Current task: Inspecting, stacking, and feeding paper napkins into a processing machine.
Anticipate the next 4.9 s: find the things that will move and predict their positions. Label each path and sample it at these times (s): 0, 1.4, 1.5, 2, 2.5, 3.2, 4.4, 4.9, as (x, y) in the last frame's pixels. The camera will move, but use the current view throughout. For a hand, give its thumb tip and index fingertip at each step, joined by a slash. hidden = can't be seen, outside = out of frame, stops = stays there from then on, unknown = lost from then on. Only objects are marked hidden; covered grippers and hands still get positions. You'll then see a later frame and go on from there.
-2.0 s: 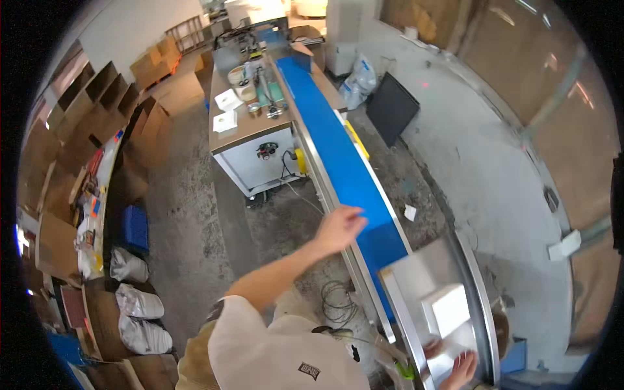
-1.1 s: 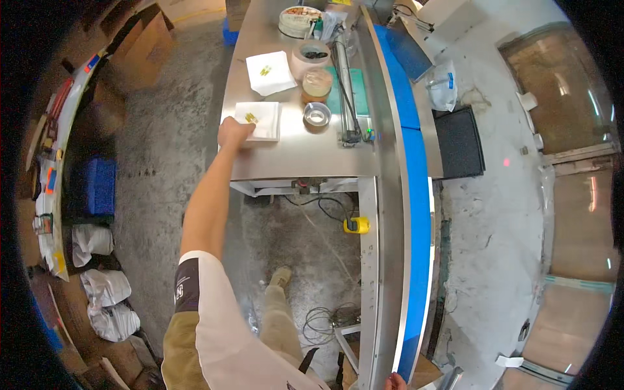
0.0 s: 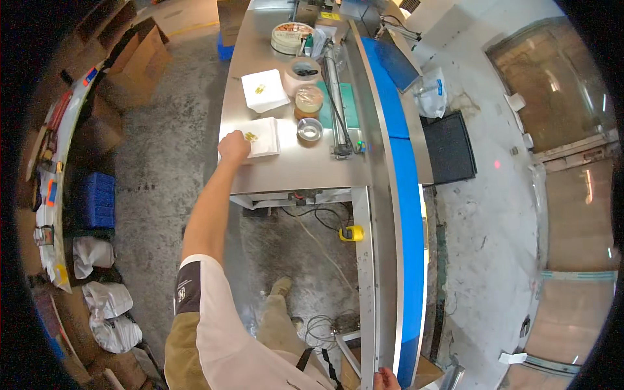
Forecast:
stack of white napkins with gold logo: (259, 137) (257, 135) (259, 136) (259, 136) (259, 131) (400, 370) outside outside
left hand: (244, 141)/(242, 141) (251, 143)/(241, 146) (253, 145)/(244, 147) (253, 142)/(246, 143) (255, 132)/(248, 133) (390, 370)/(399, 353) outside outside
right hand: (382, 376)/(387, 369) (372, 378)/(376, 372) (373, 378)/(377, 372) (372, 379)/(376, 372) (369, 379)/(372, 373) (416, 384)/(409, 365) outside outside

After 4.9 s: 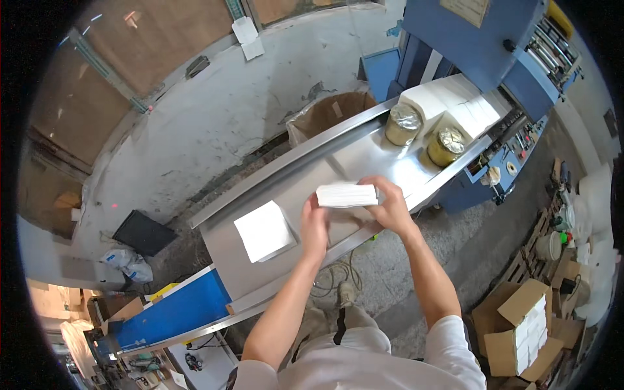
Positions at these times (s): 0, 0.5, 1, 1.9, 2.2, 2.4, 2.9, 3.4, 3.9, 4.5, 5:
stack of white napkins with gold logo: (347, 196) (336, 180) (352, 191) (343, 190) (343, 191) (347, 188) (335, 206) (276, 221) (264, 224) (284, 296) (291, 273)
left hand: (327, 203)/(328, 196) (341, 196)/(329, 178) (341, 167)/(332, 165) (336, 163)/(350, 173) (323, 174)/(346, 175) (331, 179)/(347, 173) (313, 205)/(319, 187) (253, 215)/(257, 208) (242, 223)/(234, 214) (275, 274)/(282, 245) (275, 286)/(274, 264)
right hand: (366, 205)/(366, 189) (372, 196)/(371, 177) (355, 209)/(359, 181) (338, 223)/(360, 175) (359, 191)/(362, 183) (351, 185)/(348, 185) (381, 189)/(372, 180) (287, 205)/(292, 184) (274, 208)/(286, 184) (286, 276)/(276, 245) (306, 260)/(311, 244)

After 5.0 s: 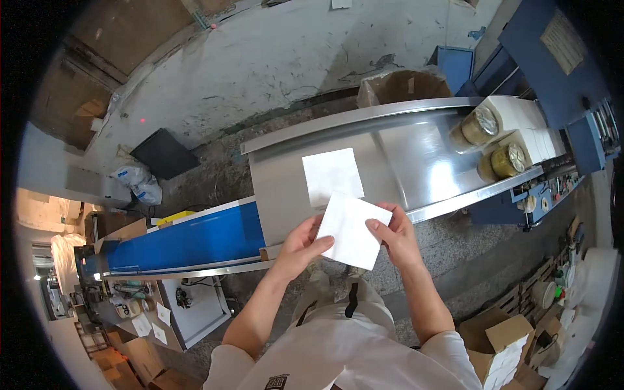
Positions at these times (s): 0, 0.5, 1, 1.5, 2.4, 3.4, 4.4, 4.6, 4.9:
stack of white napkins with gold logo: (352, 230) (331, 171) (331, 175) (331, 174) (380, 162) (375, 165) (353, 167) (352, 174) (363, 193)
left hand: (335, 241)/(334, 216) (314, 153)/(300, 144) (316, 163)/(300, 145) (308, 158)/(316, 173) (377, 177)/(361, 153) (376, 202)/(360, 158) (331, 162)/(353, 160) (318, 171)/(346, 165) (325, 189)/(351, 184)
right hand: (374, 221)/(378, 205) (357, 172)/(361, 164) (357, 178)/(362, 169) (351, 174)/(361, 152) (400, 199)/(405, 159) (394, 194)/(403, 167) (357, 202)/(371, 157) (365, 210)/(371, 156) (369, 185)/(378, 136)

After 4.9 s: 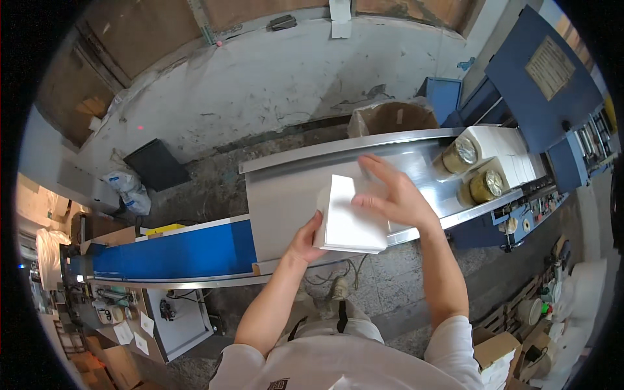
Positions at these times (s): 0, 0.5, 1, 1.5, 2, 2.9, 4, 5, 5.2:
stack of white napkins with gold logo: (351, 215) (351, 221) (325, 237) (200, 292) (178, 356) (125, 356) (112, 342) (157, 354) (156, 354)
single plain white napkin: hidden (352, 221) (331, 238) (217, 276) (139, 330) hidden hidden (141, 337) (141, 337)
left hand: (317, 210)/(340, 208) (317, 216)/(340, 212) (290, 232)/(317, 218) (181, 307)/(194, 285) (180, 371)/(181, 359) (126, 361)/(129, 353) (108, 345)/(111, 344) (155, 361)/(151, 362) (157, 360)/(149, 363)
right hand: (358, 207)/(367, 165) (365, 204)/(361, 184) (365, 210)/(371, 199) (261, 260)/(252, 236) (139, 315)/(137, 313) (116, 351)/(115, 346) (101, 332)/(107, 328) (152, 338)/(155, 333) (148, 338)/(155, 337)

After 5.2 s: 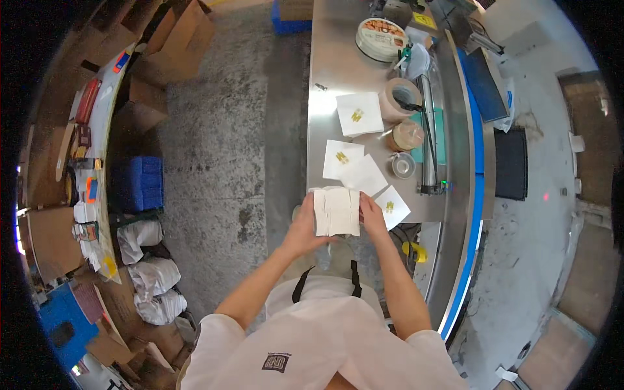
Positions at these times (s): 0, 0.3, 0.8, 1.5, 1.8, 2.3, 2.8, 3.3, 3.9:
stack of white napkins with gold logo: (336, 212) (337, 211) (334, 210) (328, 210) (327, 210) (334, 201) (344, 197) (358, 215) (384, 245)
left hand: (337, 240)/(317, 193) (338, 238)/(318, 194) (336, 217)/(312, 192) (325, 213)/(316, 198) (326, 214)/(317, 201) (365, 230)/(336, 193) (341, 184)/(317, 152) (352, 201)/(319, 161) (377, 232)/(374, 197)
right hand: (365, 197)/(359, 196) (365, 200)/(359, 197) (346, 227)/(353, 203) (345, 237)/(352, 197) (340, 235)/(350, 195) (375, 200)/(352, 192) (391, 188)/(358, 179) (385, 214)/(375, 193) (401, 243)/(389, 212)

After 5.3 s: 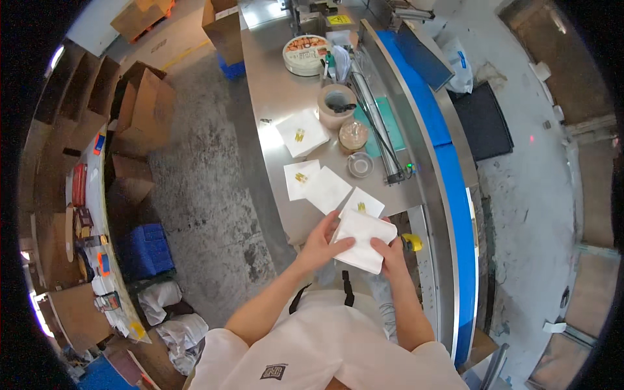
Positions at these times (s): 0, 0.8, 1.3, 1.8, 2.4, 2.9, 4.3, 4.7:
stack of white napkins with gold logo: (363, 241) (400, 246) (387, 250) (394, 253) (377, 250) (404, 234) (401, 230) (406, 235)
single plain white napkin: (327, 190) (327, 190) (327, 190) (331, 189) (373, 242) (421, 218) hidden hidden
left hand: (355, 242)/(340, 212) (400, 232)/(391, 219) (366, 225)/(361, 215) (323, 193)/(314, 184) (376, 236)/(395, 220) (397, 203)/(388, 191) (383, 193)/(394, 199) (391, 208)/(399, 208)
right hand: (375, 241)/(384, 220) (417, 247)/(420, 226) (403, 245)/(410, 229) (411, 249)/(418, 234) (387, 232)/(391, 209) (428, 228)/(436, 208) (422, 228)/(423, 210) (453, 224)/(426, 212)

